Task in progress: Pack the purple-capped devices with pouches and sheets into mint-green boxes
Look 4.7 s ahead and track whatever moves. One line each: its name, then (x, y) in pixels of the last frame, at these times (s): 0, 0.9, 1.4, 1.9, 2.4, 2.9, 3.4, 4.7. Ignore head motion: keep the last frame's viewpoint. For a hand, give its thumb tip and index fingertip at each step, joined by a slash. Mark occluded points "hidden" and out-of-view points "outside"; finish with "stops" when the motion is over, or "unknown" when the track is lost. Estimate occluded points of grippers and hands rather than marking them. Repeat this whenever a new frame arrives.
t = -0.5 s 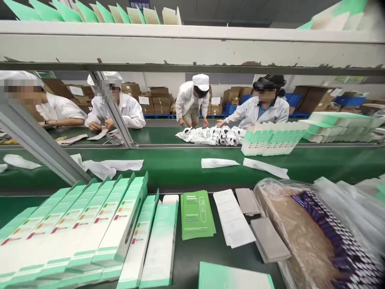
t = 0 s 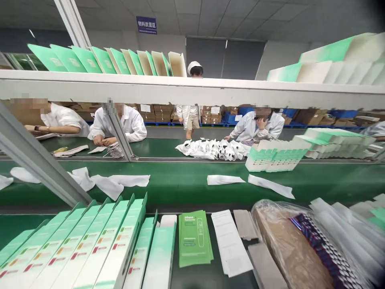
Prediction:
green leaflet: (194, 238) (199, 239) (198, 239) outside outside outside outside outside
white instruction sheet: (230, 242) (230, 240) (240, 231) (233, 288) outside outside outside outside
flat grey pouch: (245, 224) (245, 224) (245, 224) (245, 224) (245, 222) (251, 224) (245, 273) (246, 281)

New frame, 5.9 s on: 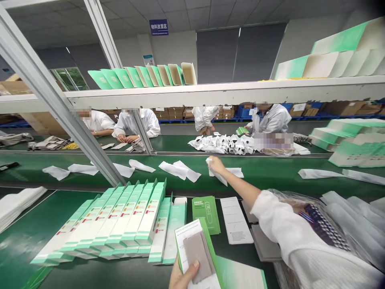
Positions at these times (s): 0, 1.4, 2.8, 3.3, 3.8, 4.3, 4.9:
mint-green box: (175, 230) (175, 230) (175, 230) (175, 230) (202, 228) (240, 270) outside
green leaflet: (210, 249) outside (263, 263) (258, 273) (286, 242) (272, 229) outside
white instruction sheet: (197, 257) outside outside outside (273, 277) hidden hidden
flat grey pouch: (199, 256) outside hidden hidden hidden hidden hidden
device in white sleeve: (217, 171) outside outside outside outside (326, 270) outside
left hand: (200, 258)/(194, 239) outside/(291, 281) (224, 258)/(213, 224) (170, 217)/(164, 199) (201, 248)/(201, 216) outside/(239, 263) outside
right hand: (203, 161)/(204, 160) (338, 266)/(321, 238) (269, 251)/(267, 230) (264, 253)/(259, 232) (292, 231)/(280, 214) (281, 221)/(277, 206) outside

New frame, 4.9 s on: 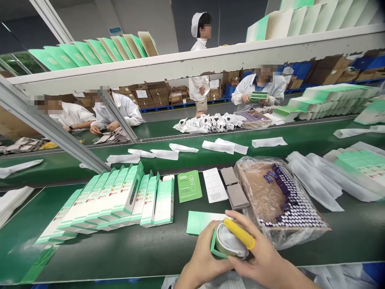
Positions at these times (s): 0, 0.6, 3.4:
mint-green box: (226, 242) (219, 251) (208, 215)
green leaflet: (227, 241) (219, 252) (206, 210)
device in white sleeve: (231, 240) (219, 252) (206, 209)
left hand: (239, 263)/(227, 226) (227, 272)/(215, 237) (213, 213)/(206, 201)
right hand: (233, 254)/(226, 221) (233, 254)/(220, 235) (258, 162)/(257, 166)

